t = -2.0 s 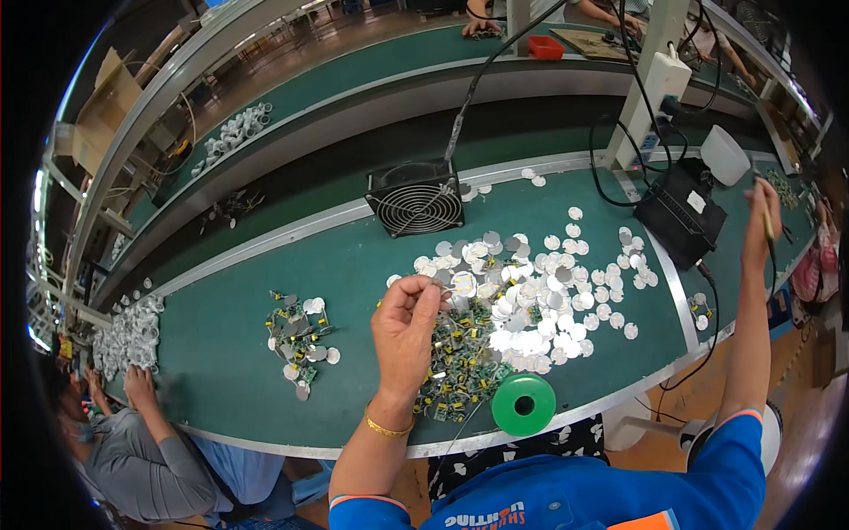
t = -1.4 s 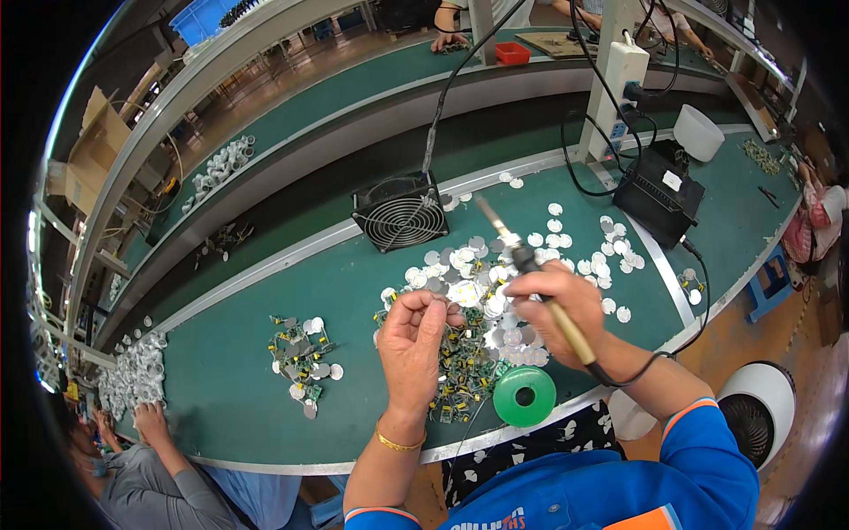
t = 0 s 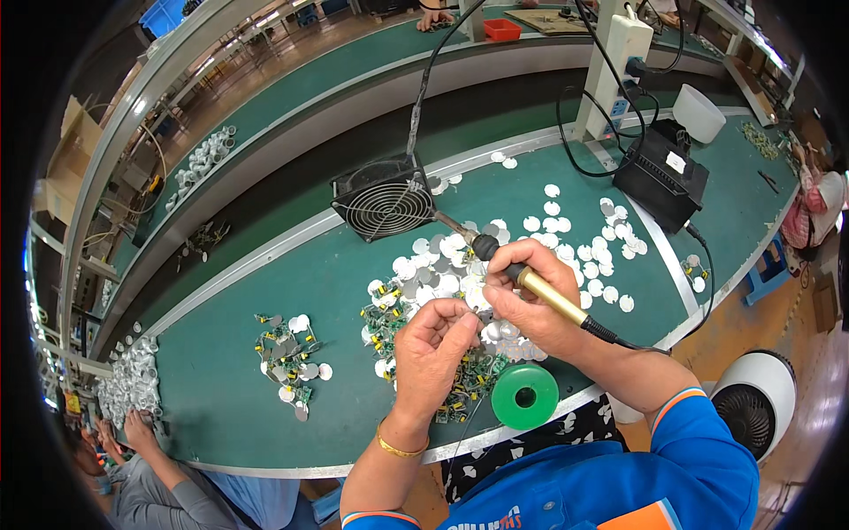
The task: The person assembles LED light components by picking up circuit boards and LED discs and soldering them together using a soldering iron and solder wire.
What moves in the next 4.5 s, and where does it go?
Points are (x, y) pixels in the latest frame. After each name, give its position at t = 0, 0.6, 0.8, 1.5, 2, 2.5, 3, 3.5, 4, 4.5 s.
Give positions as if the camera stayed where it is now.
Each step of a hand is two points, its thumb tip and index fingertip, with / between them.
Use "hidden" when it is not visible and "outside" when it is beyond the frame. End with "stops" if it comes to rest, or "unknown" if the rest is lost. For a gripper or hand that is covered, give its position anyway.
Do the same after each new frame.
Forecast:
white round LED disc: (483, 314) (483, 313) (481, 314) (484, 314) (480, 302) stops

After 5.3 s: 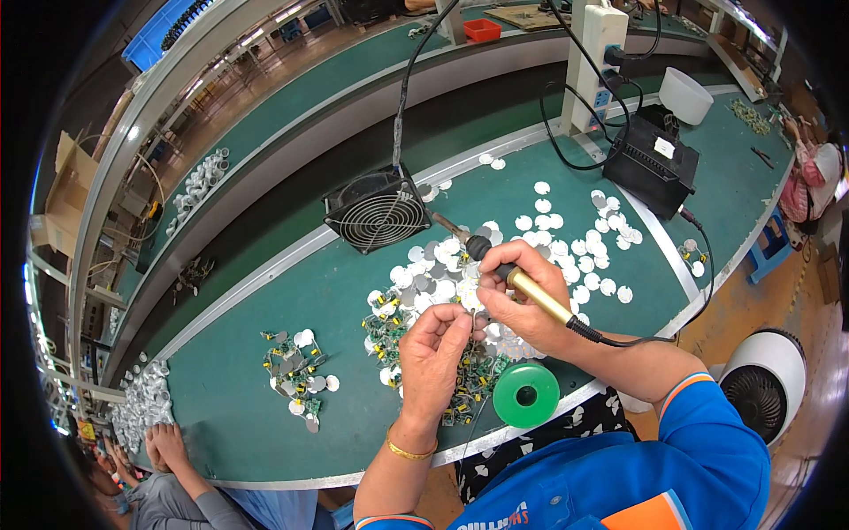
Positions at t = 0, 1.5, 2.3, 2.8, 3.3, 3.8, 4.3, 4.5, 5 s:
soldering iron with gold handle: (515, 277) (514, 278) (520, 300) (529, 314) (540, 313) (547, 312) (546, 299) stops
small green circuit board with wires: (468, 337) (469, 341) (454, 346) (465, 350) (492, 350) (492, 357) stops
white round LED disc: (474, 301) (474, 305) (476, 319) (485, 331) (498, 328) (504, 330) (500, 325) stops
left hand: (463, 316)/(471, 313) (465, 318)/(469, 320) (460, 330)/(457, 330) (480, 340)/(475, 336) (489, 337)/(485, 335) (493, 333)/(490, 336) (481, 327)/(488, 331) stops
right hand: (482, 293)/(485, 269) (482, 297)/(484, 270) (488, 316)/(493, 288) (500, 330)/(504, 303) (508, 330)/(516, 305) (514, 327)/(521, 307) (512, 315)/(517, 291) (514, 313)/(518, 288) (509, 309)/(512, 286)

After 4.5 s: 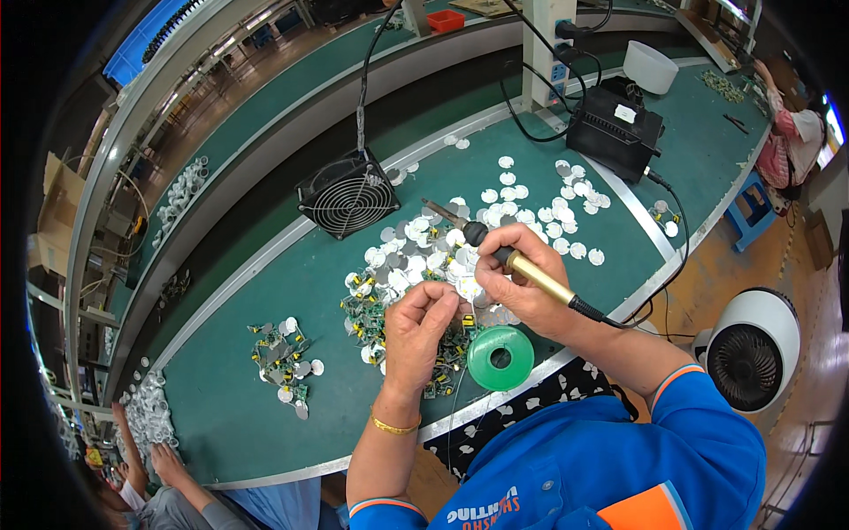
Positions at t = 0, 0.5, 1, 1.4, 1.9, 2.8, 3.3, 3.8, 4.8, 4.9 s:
soldering iron with gold handle: (511, 257) (507, 258) (504, 259) (506, 260) (506, 260) (535, 286) (524, 311) (523, 311) (509, 277) (497, 283)
small green circuit board with wires: (468, 321) (468, 324) (468, 325) (469, 325) (468, 326) (431, 313) (430, 314) (432, 314) (437, 313) (438, 318)
white round LED disc: (470, 289) (468, 290) (466, 291) (467, 292) (467, 287) (423, 277) (425, 278) (426, 278) (465, 294) (456, 290)
left hand: (449, 294)/(458, 299) (451, 297)/(458, 302) (452, 298)/(458, 303) (452, 298)/(460, 301) (457, 299)/(464, 300) (413, 280)/(427, 286) (412, 279)/(427, 290) (414, 279)/(428, 292) (431, 286)/(444, 300) (436, 290)/(448, 304)
right hand: (480, 277)/(482, 253) (476, 275)/(476, 252) (475, 276)/(475, 254) (476, 276)/(476, 254) (476, 275)/(479, 252) (561, 292)/(526, 271) (547, 313)/(518, 306) (541, 311)/(515, 306) (475, 294)/(480, 272) (465, 292)/(471, 272)

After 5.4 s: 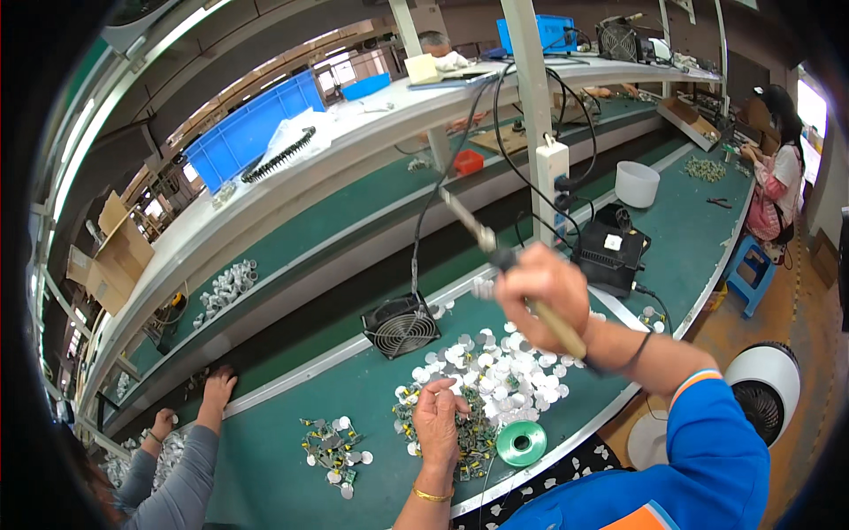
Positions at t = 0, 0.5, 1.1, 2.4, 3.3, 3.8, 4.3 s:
soldering iron with gold handle: (520, 281) (433, 76) (458, 82) (557, 388) (521, 392) (528, 363) (529, 368)
white round LED disc: (484, 288) (412, 83) hidden hidden hidden hidden hidden
left hand: (445, 387)/(452, 383) (397, 391)/(427, 388) (439, 406)/(440, 387) (482, 400)/(485, 401) (499, 401)/(505, 398) stops
right hand: (497, 281)/(505, 281) (423, 87)/(417, 76) (436, 90)/(436, 79) (562, 402)/(551, 397) (525, 405)/(518, 405) (518, 388)/(518, 373) (516, 393)/(517, 371)

